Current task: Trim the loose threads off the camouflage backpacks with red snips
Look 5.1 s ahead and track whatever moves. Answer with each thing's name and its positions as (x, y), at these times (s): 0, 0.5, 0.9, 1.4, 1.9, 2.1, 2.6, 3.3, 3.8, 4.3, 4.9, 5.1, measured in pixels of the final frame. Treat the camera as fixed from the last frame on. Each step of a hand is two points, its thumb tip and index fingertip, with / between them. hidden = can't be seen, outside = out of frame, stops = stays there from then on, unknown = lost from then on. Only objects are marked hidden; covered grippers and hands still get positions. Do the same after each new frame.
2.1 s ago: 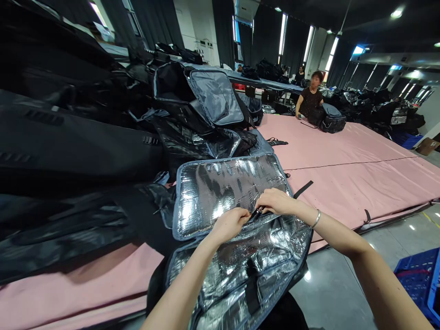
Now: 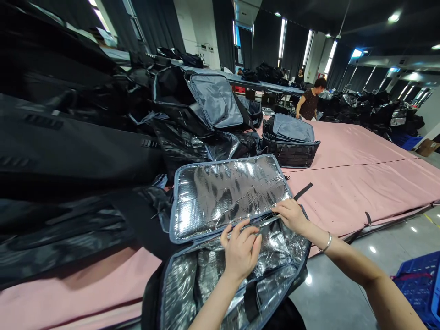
foil-lined camouflage backpack: (236, 237) (237, 239) (237, 240) (240, 248) (242, 245) (242, 245) (242, 251) (240, 249) (239, 250) (239, 250) (239, 249) (236, 249)
red thread snips: (278, 212) (276, 229) (274, 237) (275, 239) (280, 245) (260, 234) (242, 228) (244, 218) (254, 215) (247, 219) (262, 246) (267, 244)
left hand: (258, 234)/(258, 241) (240, 236)/(247, 234) (231, 246)/(242, 239) (175, 268)/(169, 259) (202, 241)/(175, 237) (203, 241)/(176, 240) (187, 255)/(163, 247) (213, 242)/(213, 244) (212, 244)/(213, 246) (178, 259)/(187, 256) (185, 247)/(177, 253) (184, 258)/(173, 262)
right hand: (277, 212)/(272, 211) (267, 227)/(267, 228) (264, 223)/(267, 231) (264, 226)/(273, 236) (268, 232)/(270, 239) (258, 231)/(250, 232) (249, 227)/(236, 230) (237, 223)/(235, 216) (229, 229)/(228, 229) (243, 222)/(241, 217) (248, 239)/(247, 235) (257, 229)/(253, 233)

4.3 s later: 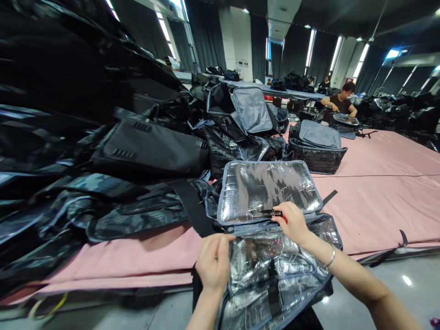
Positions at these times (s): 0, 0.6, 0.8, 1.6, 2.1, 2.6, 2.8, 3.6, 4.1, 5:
foil-lined camouflage backpack: (271, 240) (270, 240) (267, 239) (260, 240) (261, 243) (263, 241) (262, 241) (260, 239) (261, 239) (263, 241)
red thread snips: (278, 214) (290, 241) (294, 240) (292, 238) (295, 248) (304, 248) (298, 247) (297, 246) (299, 245) (295, 249)
left hand: (226, 237)/(231, 237) (230, 229)/(222, 233) (229, 238)/(220, 240) (220, 250)/(209, 250) (276, 238)/(277, 252) (276, 236)/(278, 245) (276, 237)/(278, 243) stops
right hand: (274, 216)/(273, 212) (279, 231)/(276, 229) (286, 224)/(281, 228) (287, 223)/(284, 230) (288, 233)/(288, 243) (299, 247)/(300, 245) (294, 249)/(296, 247) (293, 246)/(295, 244) (297, 245)/(296, 244) (291, 247)/(290, 247)

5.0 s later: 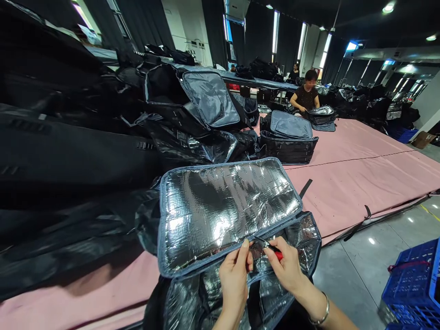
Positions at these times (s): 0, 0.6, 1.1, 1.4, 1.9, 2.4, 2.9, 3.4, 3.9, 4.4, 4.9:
red thread snips: (272, 250) (275, 245) (275, 244) (274, 245) (273, 225) (267, 215) (266, 214) (269, 219) (286, 208) (264, 214) (279, 206)
left hand: (249, 242)/(253, 245) (249, 241)/(253, 245) (249, 241)/(253, 244) (248, 240)/(253, 242) (249, 238)/(252, 240) (246, 241)/(248, 234) (239, 226)/(241, 230) stops
right hand: (268, 249)/(267, 249) (272, 246)/(271, 244) (271, 245)/(272, 245) (270, 246)/(270, 246) (272, 230)/(270, 225) (265, 217)/(264, 218) (263, 220)/(263, 211) (271, 218)/(264, 216) (268, 216)/(263, 215) (266, 214)/(261, 210) (265, 216)/(260, 217)

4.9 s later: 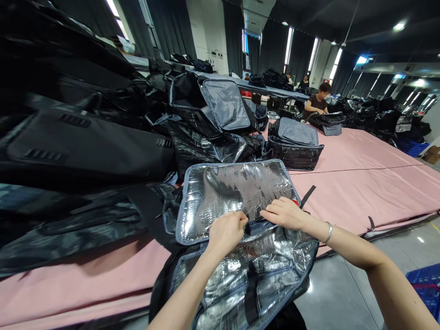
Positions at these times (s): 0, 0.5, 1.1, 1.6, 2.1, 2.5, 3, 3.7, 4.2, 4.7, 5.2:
red thread snips: (282, 207) (264, 216) (261, 216) (273, 216) (269, 215) (276, 207) (291, 206) (276, 218) (273, 225) (275, 224) (264, 215)
left hand: (241, 220)/(244, 226) (242, 221)/(245, 225) (243, 220)/(245, 225) (242, 218)/(242, 224) (254, 231)/(252, 229) (261, 222)/(260, 224) (259, 222)/(260, 224) (245, 223)/(250, 220) (246, 228)/(252, 227) (245, 225)/(248, 224) (241, 217)/(242, 222)
right hand: (268, 215)/(263, 216) (266, 216)/(261, 213) (264, 213)/(260, 216) (274, 217)/(267, 213) (277, 216)/(266, 216) (273, 211)/(271, 203) (276, 211)/(271, 214) (272, 220)/(274, 216) (268, 227)/(271, 224) (270, 225)/(272, 224) (265, 216)/(261, 213)

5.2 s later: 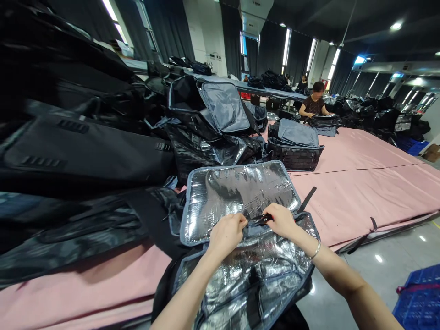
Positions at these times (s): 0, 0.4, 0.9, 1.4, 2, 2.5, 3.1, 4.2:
red thread snips: (266, 218) (266, 218) (258, 211) (267, 217) (276, 221) stops
right hand: (267, 219)/(263, 216) (264, 220)/(259, 219) (253, 212)/(252, 216) (263, 220)/(261, 215) (260, 222)/(259, 220) stops

